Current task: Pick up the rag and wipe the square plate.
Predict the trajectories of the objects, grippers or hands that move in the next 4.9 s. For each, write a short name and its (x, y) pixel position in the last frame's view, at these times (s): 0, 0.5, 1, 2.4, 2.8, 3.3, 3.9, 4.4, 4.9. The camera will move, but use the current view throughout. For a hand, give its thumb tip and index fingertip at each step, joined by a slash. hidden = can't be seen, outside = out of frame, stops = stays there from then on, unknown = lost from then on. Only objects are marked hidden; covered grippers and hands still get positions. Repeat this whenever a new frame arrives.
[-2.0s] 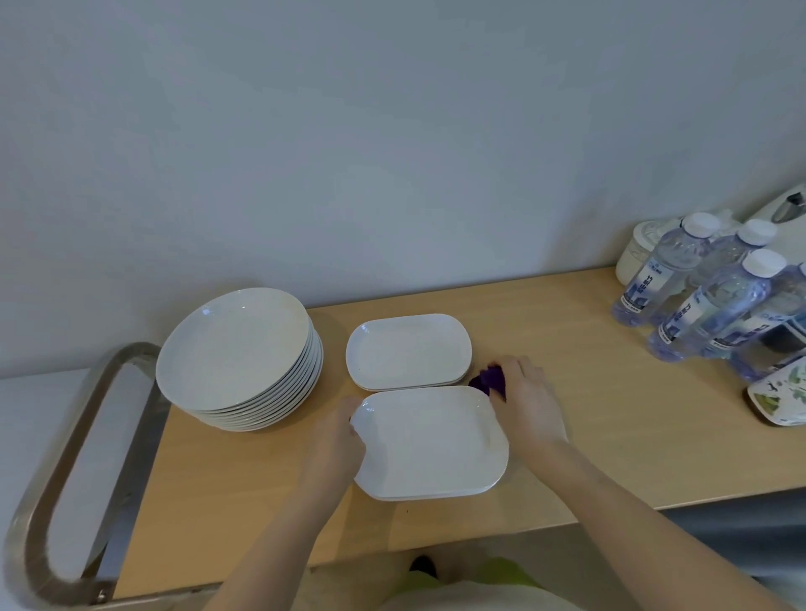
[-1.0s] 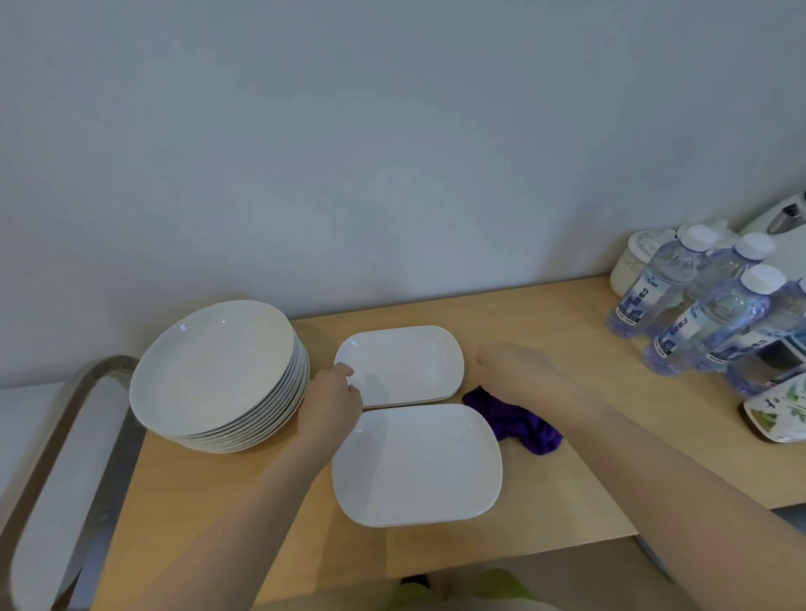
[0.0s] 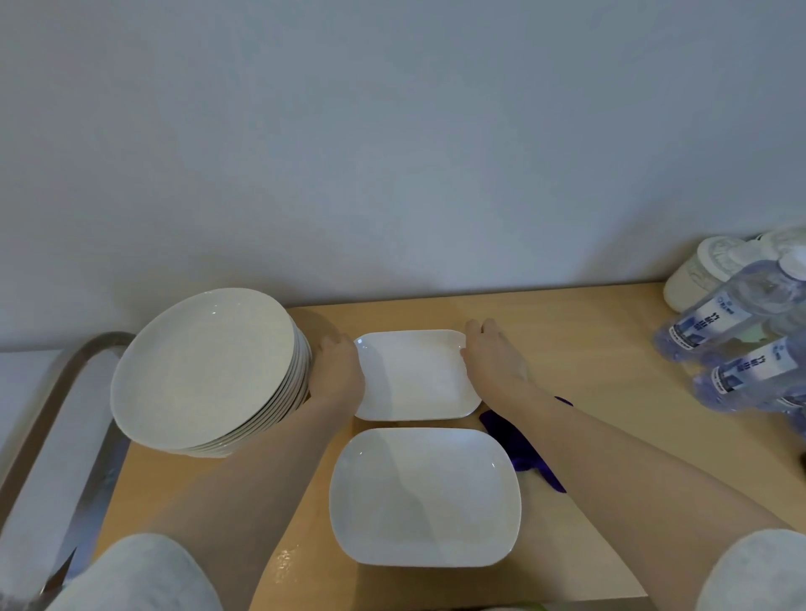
purple rag: (516, 445) (516, 445) (516, 445) (516, 445) (516, 445) (516, 445) (516, 445) (516, 445) (530, 432)
white square plate: (416, 374) (415, 375) (415, 372) (419, 426) (421, 458) (425, 468) (424, 494) (429, 494) (434, 494)
left hand: (343, 360)/(342, 347) (342, 361)/(339, 347) (341, 359)/(342, 344) (333, 407)/(341, 394) (339, 429)/(350, 431) (349, 438)/(346, 421) (358, 462)/(352, 448) (360, 476)/(358, 434) (364, 478)/(360, 430)
right hand: (473, 353)/(474, 335) (475, 349)/(479, 331) (479, 348)/(481, 328) (468, 402)/(485, 376) (465, 440)/(489, 406) (461, 456)/(485, 416) (469, 479)/(483, 433) (493, 469)/(497, 430) (544, 445)/(550, 422)

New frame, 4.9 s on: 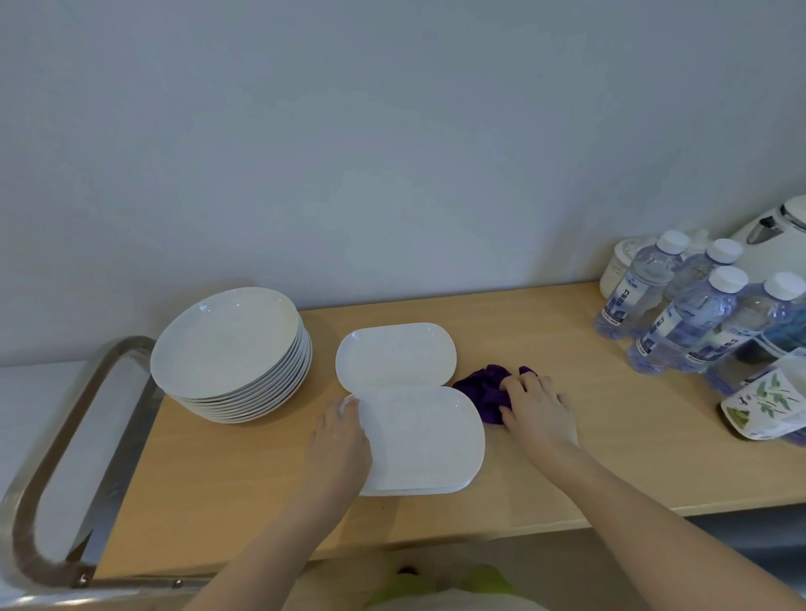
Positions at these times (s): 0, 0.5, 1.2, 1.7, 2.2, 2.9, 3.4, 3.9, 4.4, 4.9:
purple rag: (491, 391) (491, 348) (403, 397) (414, 425) (416, 399) (430, 426) (459, 408) (440, 388) (411, 404) (407, 398)
left hand: (355, 425)/(352, 389) (336, 420)/(346, 395) (339, 422)/(359, 399) (341, 419)/(354, 398) (337, 420)/(355, 398) (340, 423)/(358, 397) (334, 427)/(357, 405) (340, 425)/(356, 399) (330, 421)/(347, 397) (331, 420)/(346, 397)
right hand: (503, 400)/(507, 382) (513, 323)/(502, 316) (355, 400)/(355, 380) (406, 486)/(388, 455) (386, 415)/(383, 383) (405, 490)/(406, 476) (484, 434)/(471, 420) (423, 406)/(412, 401) (370, 458)/(355, 444) (362, 450)/(350, 434)

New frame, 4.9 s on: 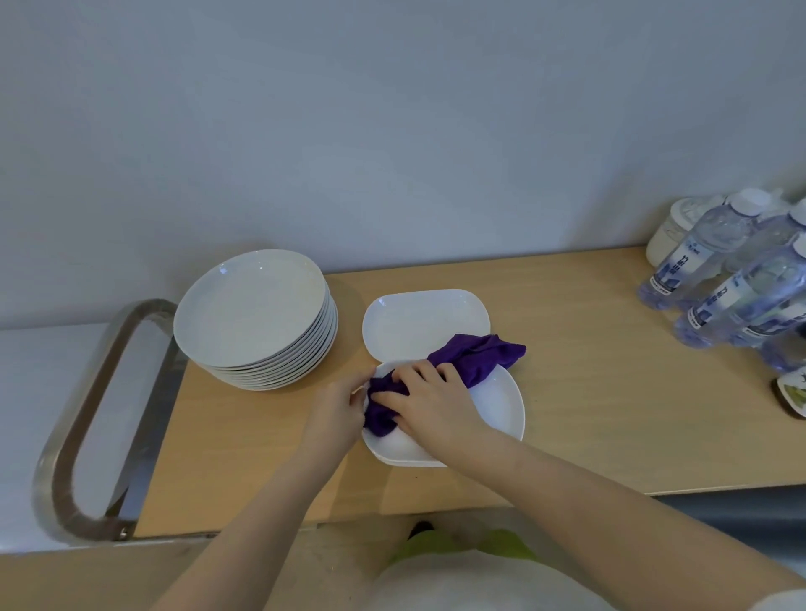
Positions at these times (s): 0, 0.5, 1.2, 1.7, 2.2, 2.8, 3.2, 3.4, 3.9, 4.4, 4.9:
purple rag: (443, 370) (456, 363) (440, 387) (462, 387) (491, 376) (531, 333) (559, 320) (536, 333) (541, 335) (547, 346) (547, 346)
left hand: (362, 390)/(377, 367) (368, 392)/(379, 368) (365, 389)/(379, 369) (367, 391)/(385, 369) (361, 391)/(379, 369) (367, 390)/(392, 371) (369, 373)/(380, 348) (380, 359)/(396, 339) (387, 340)/(402, 324) (375, 322)/(375, 298) (365, 330)/(369, 316)
right hand: (395, 421)/(382, 405) (425, 400)/(416, 384) (377, 444)/(383, 434) (437, 458)/(439, 448) (526, 428)/(502, 427) (577, 324)/(566, 308) (592, 298)/(582, 280) (555, 323)/(547, 310) (500, 342)/(508, 327) (463, 314)/(460, 288) (486, 321)/(466, 292)

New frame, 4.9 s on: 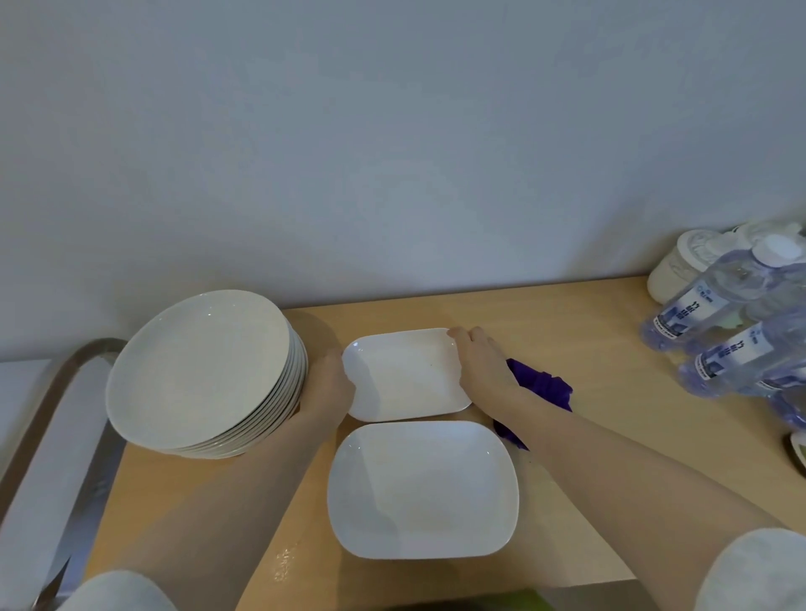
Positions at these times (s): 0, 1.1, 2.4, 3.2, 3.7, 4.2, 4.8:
purple rag: (535, 393) (535, 393) (535, 393) (523, 401) (477, 405) (444, 460) (451, 468)
white square plate: (405, 374) (416, 385) (418, 480) (430, 480) (428, 480) (424, 482) (420, 478)
left hand: (339, 377)/(344, 358) (325, 390)/(342, 384) (325, 470)/(335, 440) (347, 457)/(357, 416) (343, 447)/(356, 418) (330, 445)/(354, 420) (331, 444)/(360, 423)
right hand: (475, 366)/(453, 331) (497, 370)/(485, 325) (463, 483)/(480, 431) (559, 426)/(535, 393) (507, 412)/(482, 373) (372, 499)/(378, 438) (422, 530)/(409, 491)

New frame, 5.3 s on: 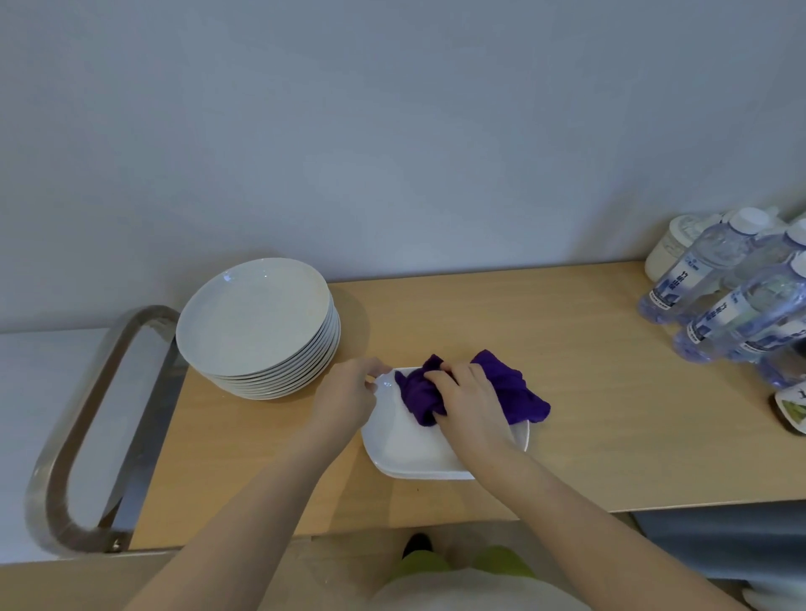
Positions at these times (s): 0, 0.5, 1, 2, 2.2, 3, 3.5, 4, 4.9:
purple rag: (469, 388) (458, 383) (478, 382) (493, 408) (490, 398) (460, 369) (498, 377) (536, 380) (558, 398)
left hand: (364, 384)/(389, 368) (364, 384)/(389, 365) (360, 388)/(388, 370) (364, 385)/(388, 372) (361, 383)/(387, 371) (365, 387)/(391, 367) (363, 383)/(388, 371) (371, 394)/(385, 396) (374, 393)/(382, 411)
right hand: (440, 401)/(425, 372) (430, 394)/(413, 364) (462, 399)/(452, 362) (485, 470)/(460, 442) (494, 441)/(468, 407) (429, 415)/(423, 395) (511, 407)/(496, 380) (558, 408)/(552, 379) (503, 412)/(511, 386)

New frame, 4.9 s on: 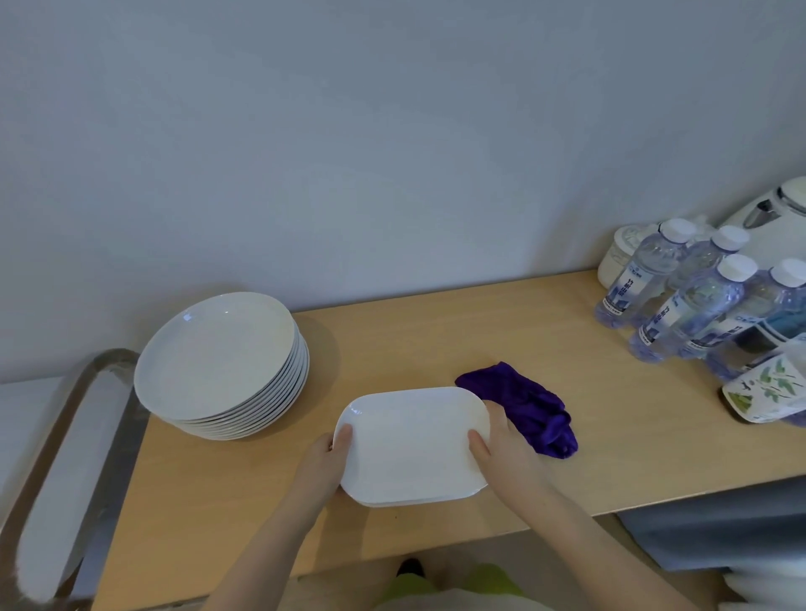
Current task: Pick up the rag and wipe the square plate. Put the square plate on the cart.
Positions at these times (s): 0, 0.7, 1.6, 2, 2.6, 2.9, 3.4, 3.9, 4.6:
white square plate: (413, 445) (411, 440) (349, 451) (243, 531) outside outside outside outside outside
stack of white square plates: (413, 454) (411, 449) (352, 461) (249, 540) outside outside outside outside outside
left hand: (346, 422)/(356, 439) (352, 423)/(350, 441) (271, 460)/(274, 468) (152, 567)/(173, 572) outside outside outside outside outside
right hand: (473, 429)/(480, 401) (470, 423)/(473, 395) (412, 412)/(404, 380) (302, 467)/(300, 433) outside outside outside outside outside

